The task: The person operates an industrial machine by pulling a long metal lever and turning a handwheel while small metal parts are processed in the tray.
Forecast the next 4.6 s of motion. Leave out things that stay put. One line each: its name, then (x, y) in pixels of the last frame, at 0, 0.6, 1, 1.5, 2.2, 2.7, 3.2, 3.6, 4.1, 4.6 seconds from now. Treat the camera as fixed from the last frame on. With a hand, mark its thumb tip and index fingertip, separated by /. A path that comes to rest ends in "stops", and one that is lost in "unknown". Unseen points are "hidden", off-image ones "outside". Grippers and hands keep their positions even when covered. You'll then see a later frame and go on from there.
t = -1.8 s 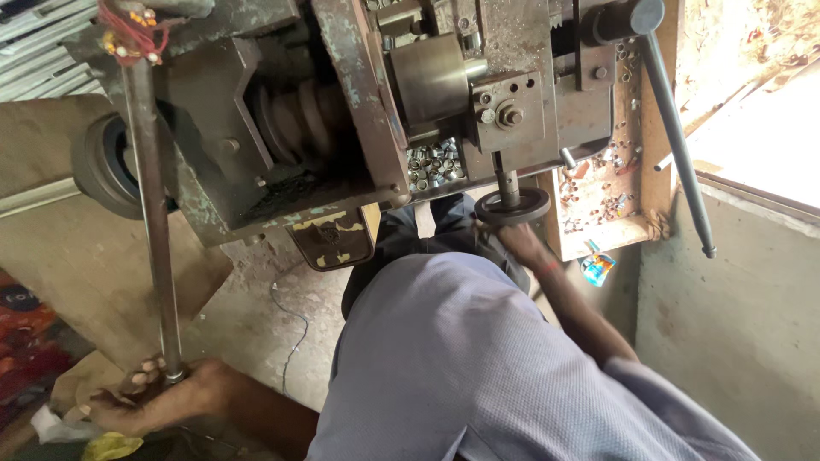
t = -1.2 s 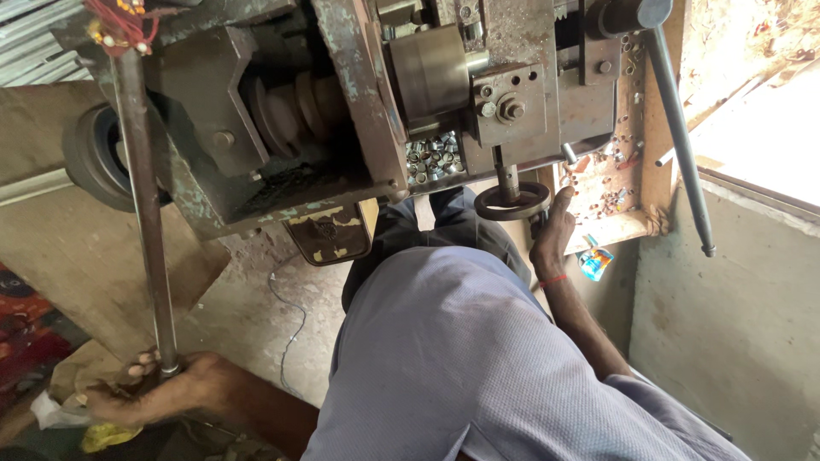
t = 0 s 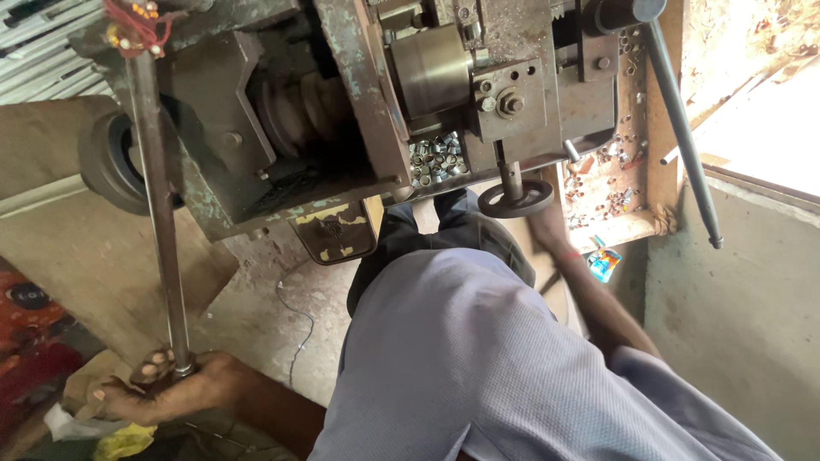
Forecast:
left hand: (115, 405)/(98, 380) (138, 383)/(115, 388) (100, 401)/(102, 379) (148, 374)/(102, 388) (102, 406)/(95, 373) (102, 404)/(93, 378) (158, 361)/(117, 392) (96, 403)/(92, 376) (102, 401)/(99, 377) (103, 397)/(101, 376)
right hand: (518, 193)/(514, 190) (488, 208)/(493, 204) (519, 201)/(516, 191) (575, 182)/(540, 205) (523, 195)/(512, 213) (496, 227)/(493, 225) (472, 218)/(477, 225) (500, 206)/(492, 197) (573, 180)/(539, 207) (580, 171)/(551, 210)

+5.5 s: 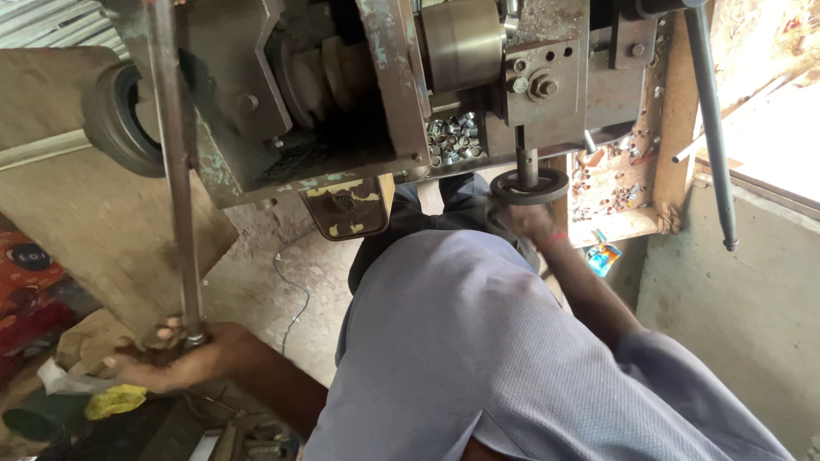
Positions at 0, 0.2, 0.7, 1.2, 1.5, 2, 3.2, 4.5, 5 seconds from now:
left hand: (176, 329)/(122, 363) (144, 369)/(112, 348) (149, 322)/(97, 356) (152, 346)/(104, 351) (149, 325)/(103, 351) (136, 350)/(97, 348) (123, 360)/(88, 347) (106, 365)/(97, 334) (170, 323)/(121, 358)
right hand: (497, 204)/(501, 198) (512, 187)/(518, 178) (505, 196)/(511, 185) (590, 172)/(546, 187) (595, 169)/(559, 204) (491, 192)/(493, 198) (517, 194)/(511, 189) (486, 186)/(495, 197) (513, 192)/(509, 182)

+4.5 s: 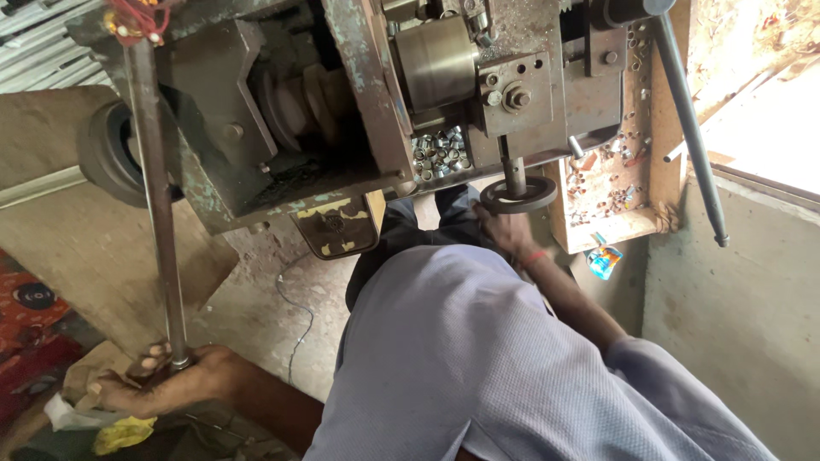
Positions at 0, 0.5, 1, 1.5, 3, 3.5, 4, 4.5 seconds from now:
left hand: (108, 397)/(99, 366) (171, 352)/(122, 389) (110, 389)/(105, 370) (115, 398)/(98, 372) (118, 396)/(117, 372) (116, 398)/(91, 375) (102, 395)/(100, 367) (124, 395)/(94, 379)
right hand: (479, 197)/(489, 207) (506, 201)/(501, 192) (529, 200)/(520, 184) (577, 179)/(537, 187) (495, 202)/(504, 196) (494, 209)/(492, 213) (582, 172)/(542, 193) (584, 171)/(547, 206)

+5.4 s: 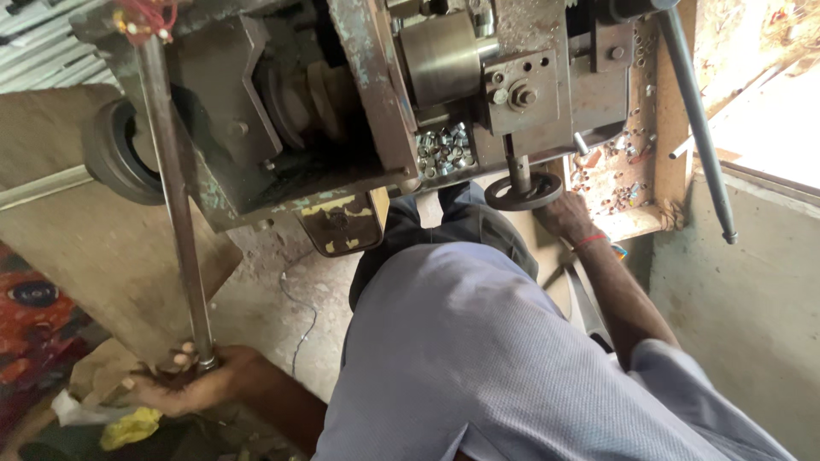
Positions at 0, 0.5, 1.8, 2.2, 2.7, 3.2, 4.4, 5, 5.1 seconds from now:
left hand: (178, 345)/(128, 383) (160, 366)/(113, 376) (134, 384)/(97, 379) (159, 364)/(109, 378) (158, 350)/(109, 383) (144, 368)/(100, 384) (142, 383)/(101, 379) (173, 349)/(128, 383) (158, 365)/(108, 378)
right hand: (509, 189)/(502, 178) (524, 195)/(519, 182) (487, 198)/(491, 206) (506, 221)/(500, 220) (492, 214)/(490, 210) (528, 192)/(518, 212) (509, 186)/(509, 184) (505, 194)/(508, 179) (489, 205)/(488, 188)

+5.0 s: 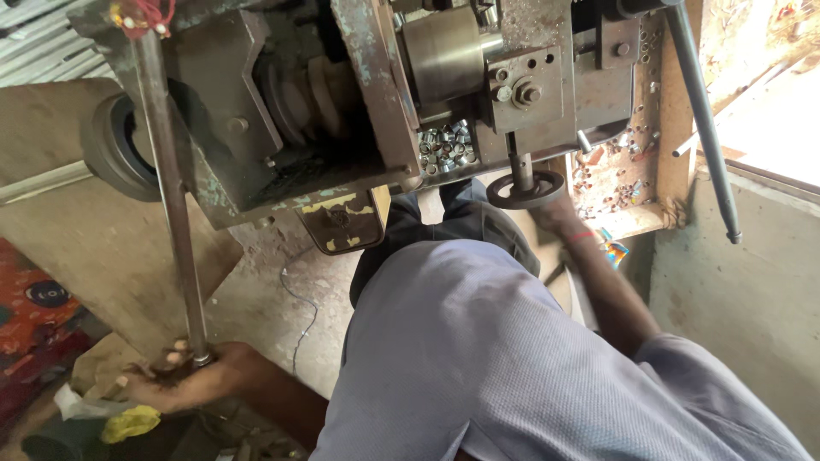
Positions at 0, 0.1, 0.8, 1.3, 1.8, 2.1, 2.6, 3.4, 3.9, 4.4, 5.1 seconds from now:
left hand: (173, 346)/(128, 379) (158, 361)/(108, 374) (168, 353)/(113, 374) (119, 389)/(99, 364) (127, 387)/(101, 371) (178, 352)/(123, 370) (166, 334)/(114, 376) (138, 379)/(99, 371) (137, 378)/(102, 364) (122, 385)/(100, 365) (168, 352)/(116, 378)
right hand: (507, 192)/(510, 176) (491, 203)/(490, 186) (578, 184)/(542, 188) (591, 166)/(551, 196) (500, 191)/(499, 190) (516, 208)/(509, 214) (489, 206)/(494, 202) (582, 173)/(542, 184) (591, 163)/(556, 200) (515, 185)/(513, 180) (488, 207)/(489, 200)

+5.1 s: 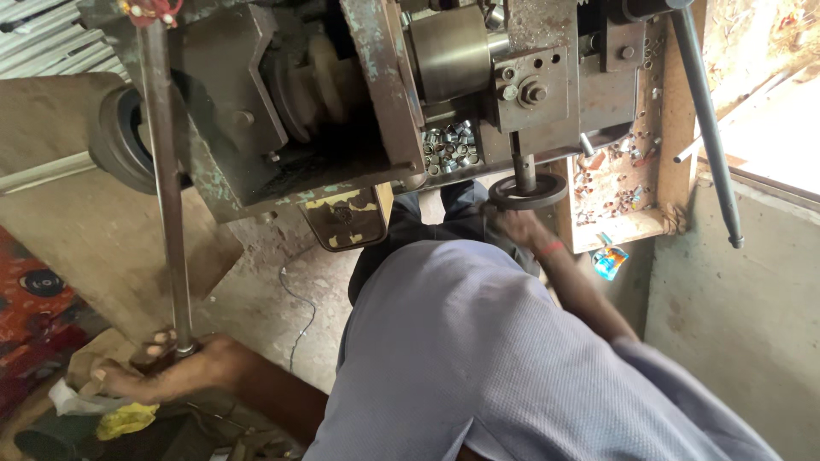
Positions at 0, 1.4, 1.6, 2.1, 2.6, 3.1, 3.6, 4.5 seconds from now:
left hand: (167, 346)/(114, 372) (146, 361)/(103, 367) (155, 356)/(109, 363) (147, 365)/(103, 366) (121, 383)/(96, 361) (151, 345)/(107, 364) (158, 354)/(115, 362) (151, 360)/(107, 363)
right hand: (489, 208)/(491, 201) (575, 175)/(549, 211) (488, 195)/(495, 200) (495, 209)/(493, 207) (519, 203)/(518, 186) (569, 188)/(538, 191) (591, 176)/(545, 186) (521, 214)/(515, 216)

